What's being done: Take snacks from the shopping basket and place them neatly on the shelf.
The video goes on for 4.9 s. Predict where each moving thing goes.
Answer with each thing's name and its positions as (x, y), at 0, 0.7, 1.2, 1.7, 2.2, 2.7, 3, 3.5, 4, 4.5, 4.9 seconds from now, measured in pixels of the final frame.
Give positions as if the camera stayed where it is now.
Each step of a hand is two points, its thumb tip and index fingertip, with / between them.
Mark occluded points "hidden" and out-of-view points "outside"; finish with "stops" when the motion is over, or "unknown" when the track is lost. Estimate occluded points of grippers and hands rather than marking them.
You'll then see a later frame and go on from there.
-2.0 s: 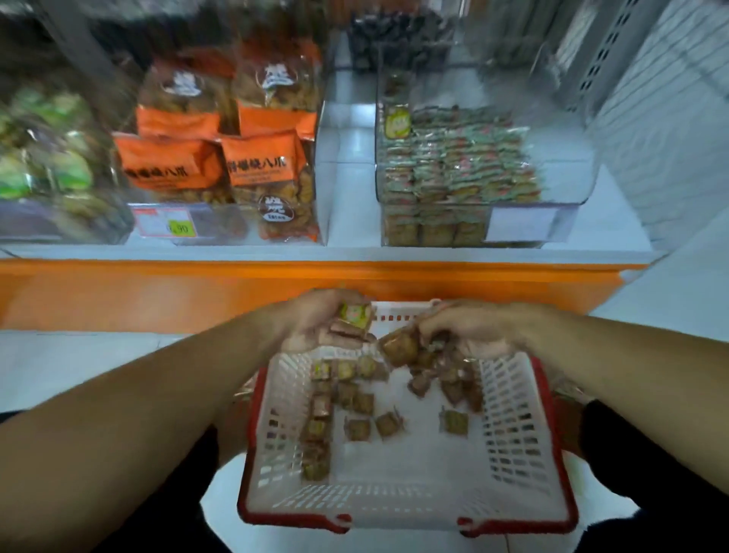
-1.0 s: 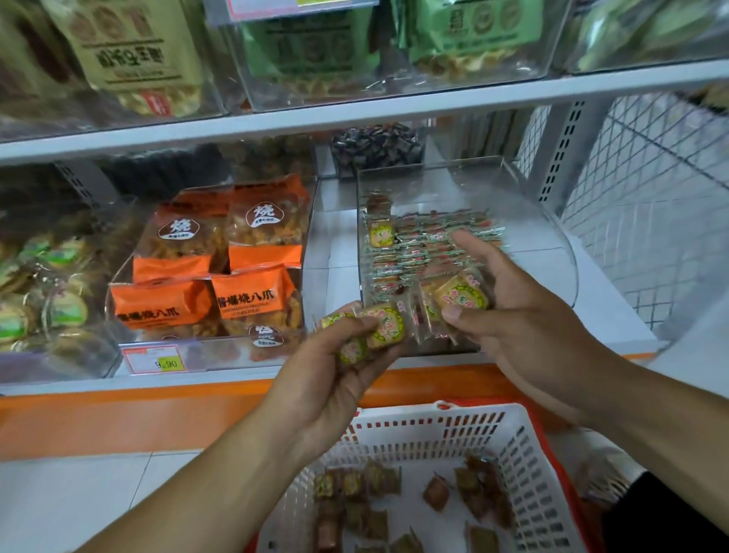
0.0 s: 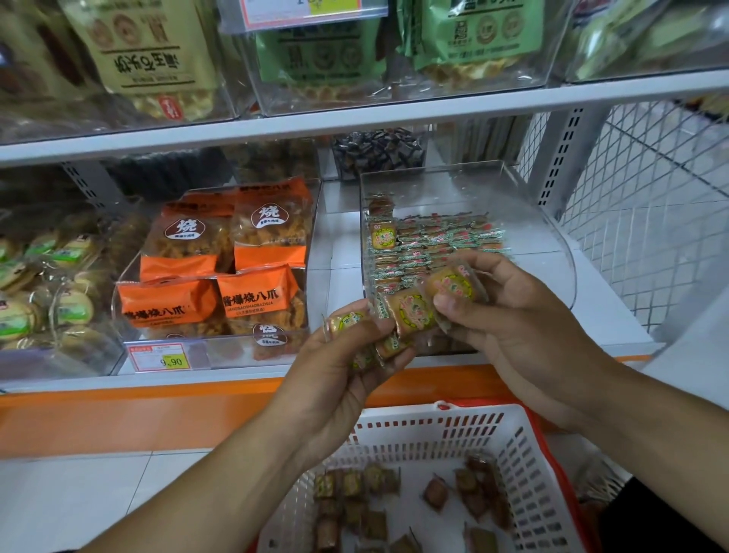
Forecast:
bunch of small wrapped cakes: (439, 299) (416, 322) (412, 243) (381, 235) (379, 236) (384, 244) stops
bunch of small wrapped cakes: (362, 334) (352, 316) (362, 290) (369, 284) (369, 286) (346, 271) (369, 262) (395, 252) (414, 300) (437, 279) (421, 220)
left hand: (391, 330)/(393, 310) (392, 347)/(381, 298) (391, 289)/(366, 256) (393, 279)/(383, 256) (392, 279)/(381, 254) (380, 261)/(377, 245) (389, 258)/(396, 237) (345, 243)/(387, 234) (401, 234)/(446, 283) (427, 238)/(446, 256) (446, 301)/(435, 258)
right hand: (443, 304)/(442, 261) (428, 325)/(392, 307) (396, 267)/(395, 228) (390, 248)/(377, 212) (389, 255)/(374, 219) (379, 241)/(380, 214) (389, 290)/(386, 234) (439, 244)/(436, 228) (426, 304)/(394, 256) (438, 298)/(418, 271) (419, 223)/(420, 200)

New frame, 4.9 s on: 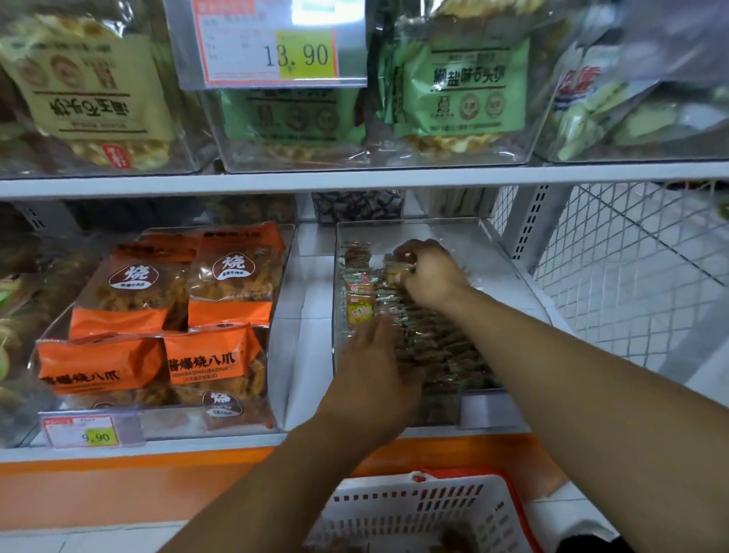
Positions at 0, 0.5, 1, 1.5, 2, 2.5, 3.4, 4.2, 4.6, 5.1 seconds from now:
bunch of small wrapped cakes: (398, 271) (385, 260) (385, 266) stops
bunch of small wrapped cakes: outside outside outside outside outside outside (408, 548) (434, 364) (404, 394) (413, 414)
bunch of small wrapped cakes: hidden hidden hidden outside outside outside outside (363, 432) (335, 456) (332, 479)
left hand: (423, 369)/(412, 319) (422, 361)/(379, 309) (425, 353)/(381, 313) (382, 512)/(379, 509) outside outside (354, 531)/(355, 517) (366, 370)/(382, 374) (359, 382)/(381, 384) (377, 388)/(387, 402)
right hand: (395, 276)/(397, 252) (398, 265)/(390, 245) (404, 277)/(393, 235) (418, 385)/(405, 393) outside/(437, 527) outside (372, 537)/(362, 539) (424, 346)/(403, 339) (427, 425)/(389, 413) (407, 454)/(388, 427)

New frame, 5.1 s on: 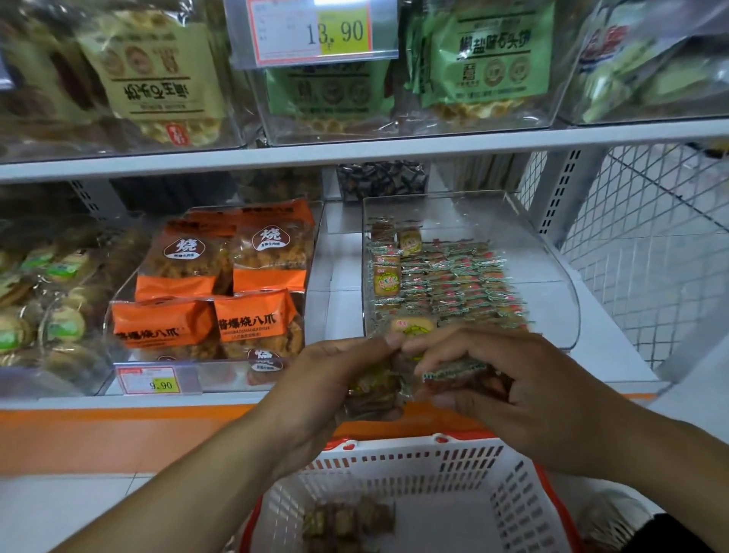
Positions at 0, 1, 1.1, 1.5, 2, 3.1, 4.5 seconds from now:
bunch of small wrapped cakes: (439, 357) (458, 365) (462, 370) (458, 358) (454, 381) (439, 331) (452, 265)
bunch of small wrapped cakes: (374, 388) (383, 389) (380, 392) (376, 376) (385, 406) (382, 386) (412, 327)
left hand: (406, 337)/(415, 354) (410, 345)/(413, 363) (416, 353)/(412, 367) (409, 350)/(410, 352) (439, 387)/(430, 381) (403, 331)/(408, 347) (409, 294)/(425, 295)
right hand: (433, 394)/(416, 369) (443, 373)/(421, 325) (444, 382)/(417, 353) (438, 382)/(425, 333) (439, 404)/(418, 359) (454, 344)/(436, 313) (435, 299)/(448, 253)

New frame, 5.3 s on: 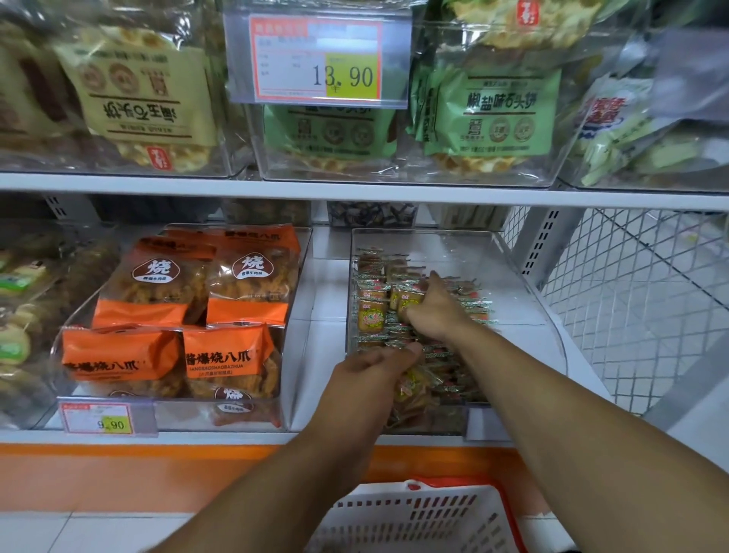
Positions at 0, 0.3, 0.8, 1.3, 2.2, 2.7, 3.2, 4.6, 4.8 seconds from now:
bunch of small wrapped cakes: (413, 388) (409, 391) (405, 382) (389, 372) (409, 346) (408, 369) (398, 365) (409, 343) (440, 301)
left hand: (417, 341)/(426, 353) (419, 343)/(425, 357) (408, 334)/(418, 343) (376, 309)/(408, 347) (383, 363)/(379, 314) (373, 364)/(397, 325) (349, 335)/(371, 344) (383, 314)/(400, 307) (431, 332)/(430, 303)
right hand: (405, 314)/(429, 273) (400, 310)/(419, 261) (403, 299)/(395, 259) (418, 255)/(411, 258) (449, 341)/(437, 317) (435, 386)/(414, 356) (437, 396)/(419, 349) (410, 356)/(384, 331) (435, 319)/(434, 297)

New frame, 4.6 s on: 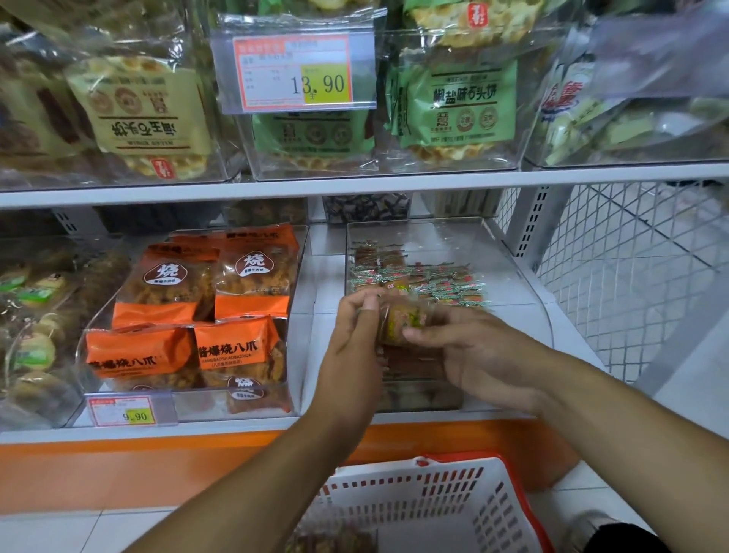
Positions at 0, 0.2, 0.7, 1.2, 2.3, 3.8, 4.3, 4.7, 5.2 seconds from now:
bunch of small wrapped cakes: (401, 322) (431, 284) (419, 257) (415, 256) hidden hidden hidden hidden (418, 259)
bunch of small wrapped cakes: hidden hidden hidden hidden outside outside outside outside (409, 478)
bunch of small wrapped cakes: hidden hidden hidden hidden outside outside outside outside (342, 479)
left hand: (375, 296)/(391, 290) (423, 312)/(421, 286) (430, 327)/(419, 301) (431, 333)/(415, 304) outside outside outside outside (367, 448)/(382, 444)
right hand: (402, 333)/(379, 313) (428, 301)/(426, 281) (424, 261)/(425, 237) (423, 266)/(417, 238) outside outside outside outside (376, 529)/(361, 448)

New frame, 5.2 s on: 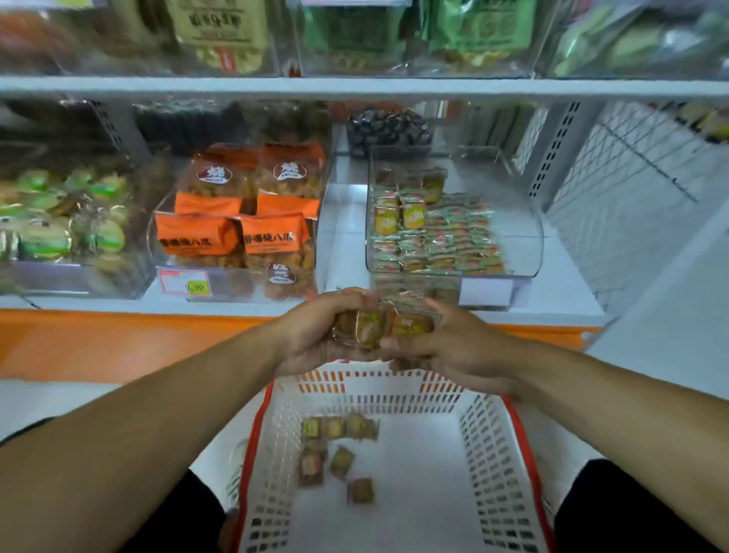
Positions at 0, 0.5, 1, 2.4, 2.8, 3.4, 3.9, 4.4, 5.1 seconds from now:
bunch of small wrapped cakes: (410, 325) (425, 268) (427, 270) (402, 278) (463, 237) (428, 265) (456, 207) (439, 205) (427, 195)
bunch of small wrapped cakes: (359, 327) (380, 288) (380, 288) (371, 298) (383, 266) (385, 263) (384, 248) (375, 249) (375, 235)
left hand: (379, 307)/(391, 307) (404, 273)/(402, 263) (402, 262)/(402, 265) (405, 279)/(410, 282) (395, 262)/(397, 255) (418, 270)/(411, 238) (413, 256)/(406, 228) (407, 257)/(398, 233) (374, 221)/(393, 216)
right hand: (383, 349)/(374, 309) (407, 272)/(407, 258) (431, 258)/(410, 256) (433, 282)/(411, 272) (458, 247)/(450, 222) (430, 262)/(403, 261) (442, 223)/(458, 199) (446, 198)/(444, 163) (421, 178)/(411, 154)

